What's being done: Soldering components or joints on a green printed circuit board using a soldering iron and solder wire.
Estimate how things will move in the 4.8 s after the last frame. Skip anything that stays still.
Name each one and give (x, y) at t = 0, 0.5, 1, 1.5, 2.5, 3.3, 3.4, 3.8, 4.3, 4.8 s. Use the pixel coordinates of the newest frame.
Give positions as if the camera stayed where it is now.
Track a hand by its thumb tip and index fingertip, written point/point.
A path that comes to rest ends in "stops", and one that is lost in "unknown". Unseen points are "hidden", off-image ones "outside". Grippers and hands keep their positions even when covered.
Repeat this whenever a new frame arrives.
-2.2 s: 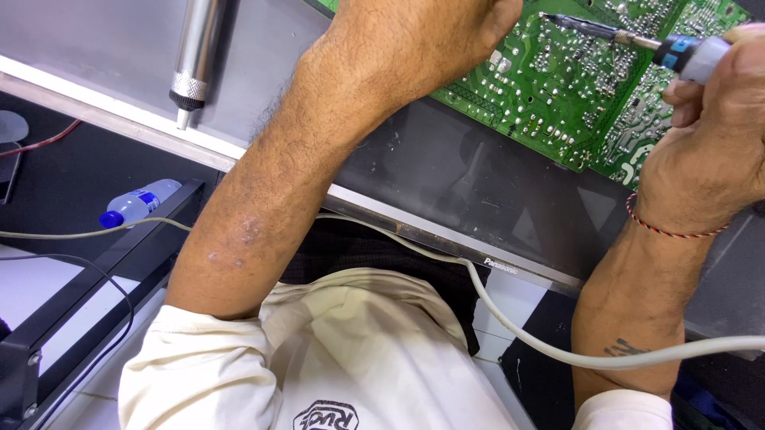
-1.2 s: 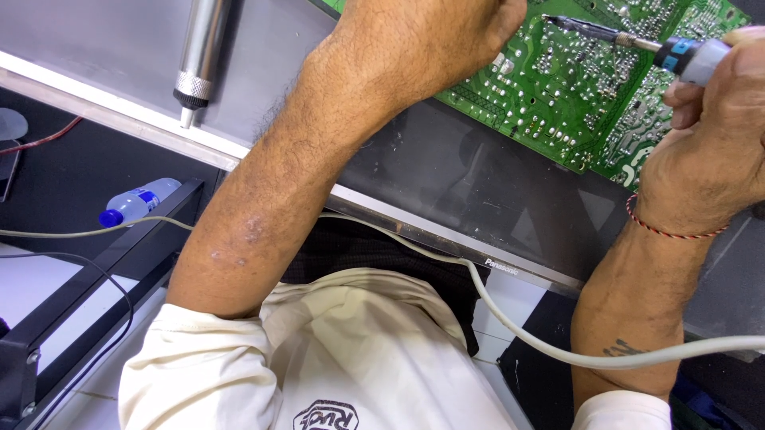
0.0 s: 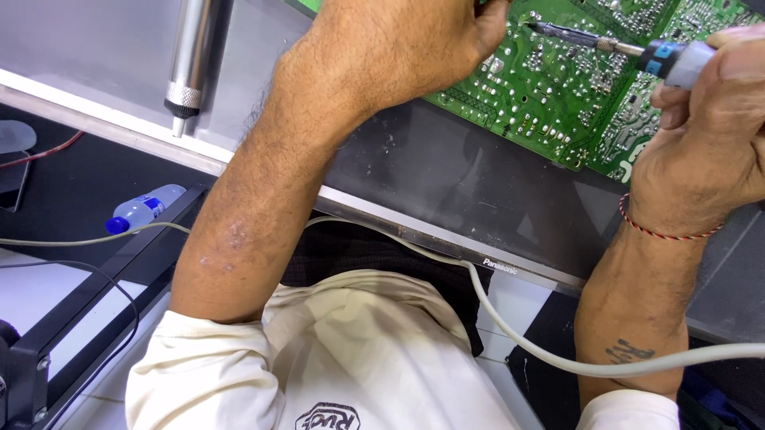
right hand: (735, 62)/(716, 55) (729, 79)/(722, 54) (732, 66)/(716, 51) (728, 62)/(714, 53) (735, 62)/(713, 51) (728, 78)/(720, 54) (729, 72)/(717, 53) (729, 81)/(718, 51) (732, 67)/(717, 49) (728, 73)/(714, 53)

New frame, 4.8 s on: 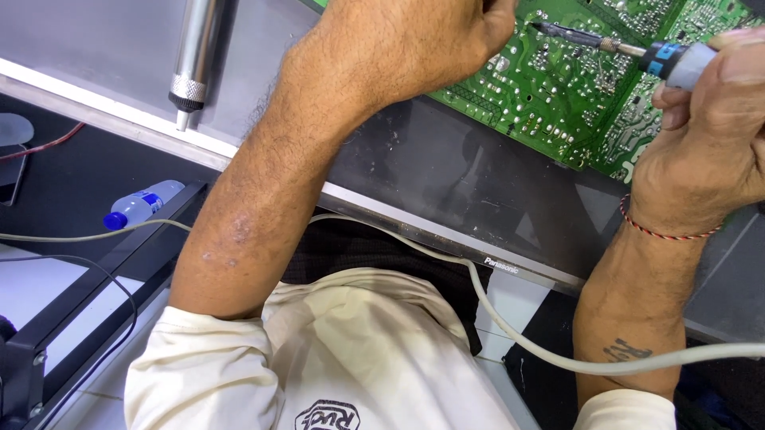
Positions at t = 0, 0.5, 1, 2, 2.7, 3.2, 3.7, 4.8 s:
grey-blue soldering iron: (697, 67) (721, 72) (695, 77) (695, 87) (706, 88) (703, 86) (702, 83) (707, 94)
right hand: (733, 76)/(719, 55) (751, 90)/(739, 52) (730, 74)/(709, 68) (730, 70)/(701, 64) (728, 71)/(701, 65) (726, 84)/(702, 72) (724, 82)/(703, 68) (725, 71)/(701, 66)

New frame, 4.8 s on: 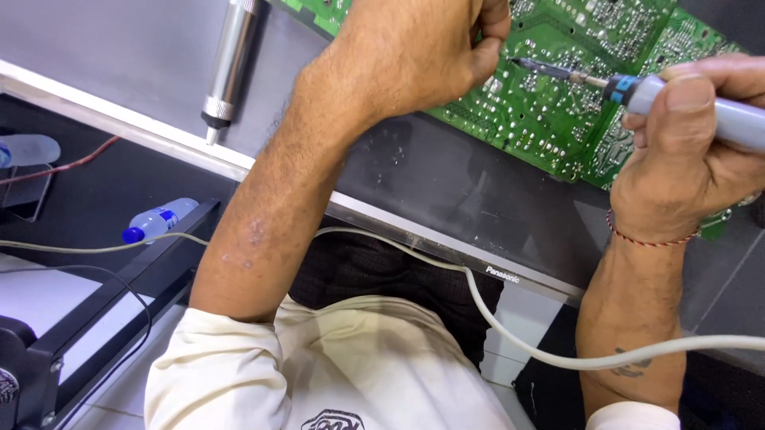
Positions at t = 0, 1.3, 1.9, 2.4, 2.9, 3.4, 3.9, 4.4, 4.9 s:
grey-blue soldering iron: (684, 105) (714, 109) (709, 108) (729, 110) (734, 124) (726, 118) (733, 122) (732, 114) (728, 118)
left hand: (474, 37)/(471, 51) (468, 45)/(470, 63) (467, 42)/(473, 58) (479, 27)/(494, 47) (486, 36)/(493, 55) (486, 43)/(492, 61) (483, 43)/(494, 59) (482, 35)/(490, 55) (481, 38)/(488, 54)

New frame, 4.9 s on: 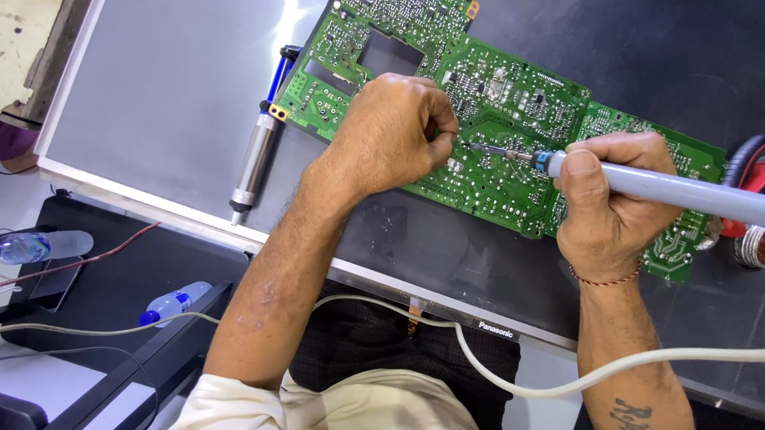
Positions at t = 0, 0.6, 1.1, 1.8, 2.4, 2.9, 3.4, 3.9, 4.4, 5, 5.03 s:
left hand: (440, 135)/(447, 145) (440, 133)/(448, 144) (439, 131)/(448, 145) (432, 129)/(443, 144) (434, 126)/(443, 139) (421, 132)/(439, 144) (422, 132)/(436, 144) (426, 130)/(443, 139) (430, 125)/(443, 133) stops

